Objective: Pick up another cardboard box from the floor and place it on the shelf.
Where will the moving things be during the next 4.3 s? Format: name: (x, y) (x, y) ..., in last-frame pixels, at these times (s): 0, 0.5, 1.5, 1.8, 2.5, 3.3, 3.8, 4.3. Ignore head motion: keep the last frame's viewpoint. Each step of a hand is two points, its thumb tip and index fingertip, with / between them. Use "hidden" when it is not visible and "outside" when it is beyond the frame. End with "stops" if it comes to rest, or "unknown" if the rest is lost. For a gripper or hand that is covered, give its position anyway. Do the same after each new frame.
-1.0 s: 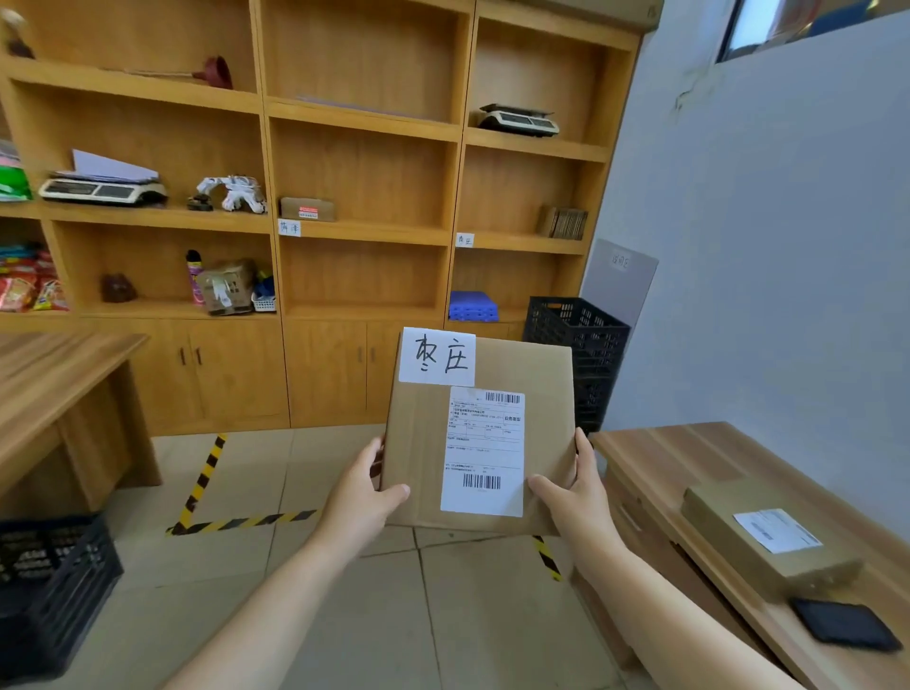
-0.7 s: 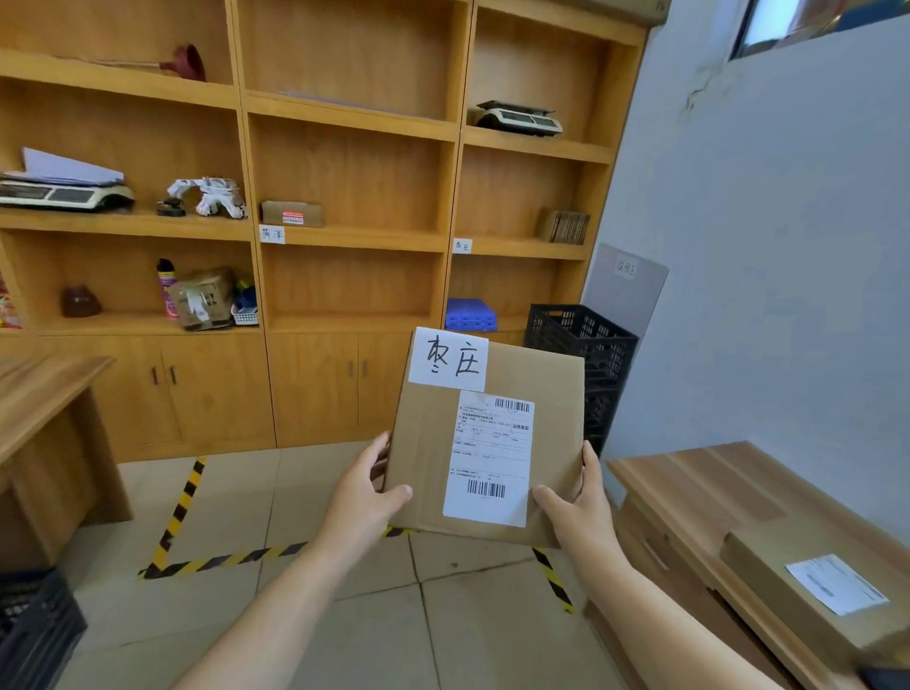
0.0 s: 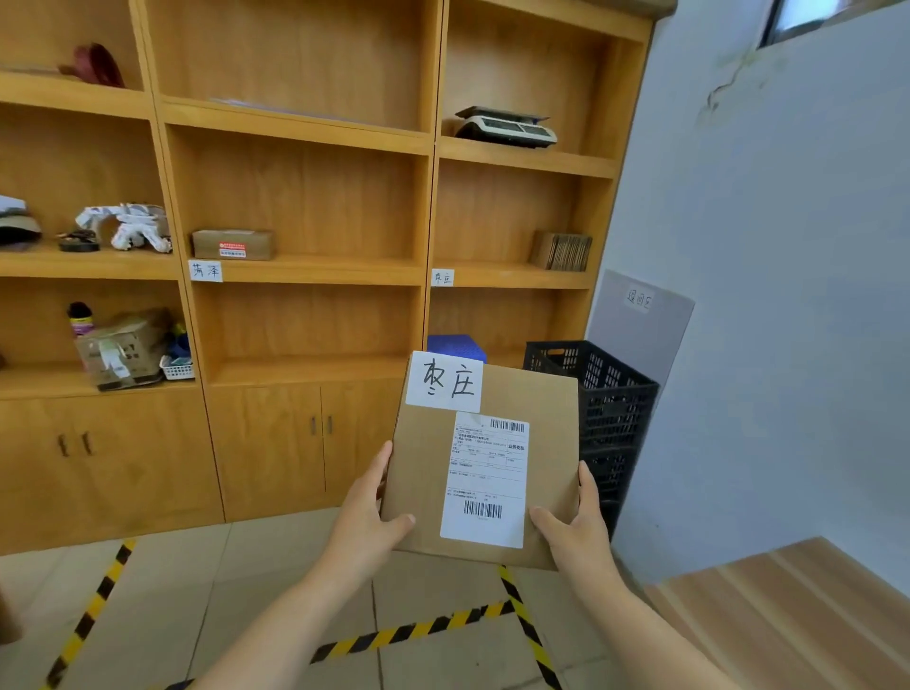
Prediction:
cardboard box with handwritten tag and shipping label: (483, 462) (462, 373) (479, 296) (486, 285) (474, 244) (465, 242) stops
left hand: (417, 517)/(389, 437) (419, 402)/(404, 359) (455, 312)/(445, 288) (466, 299)/(455, 278) (460, 263)/(449, 240) (451, 255)/(455, 241) stops
right hand: (534, 507)/(581, 459) (495, 400)/(527, 372) (501, 315)/(514, 294) (508, 303)/(520, 284) (491, 263)/(503, 245) (482, 250)/(483, 244) (478, 247)/(478, 247) (470, 250)/(474, 243)

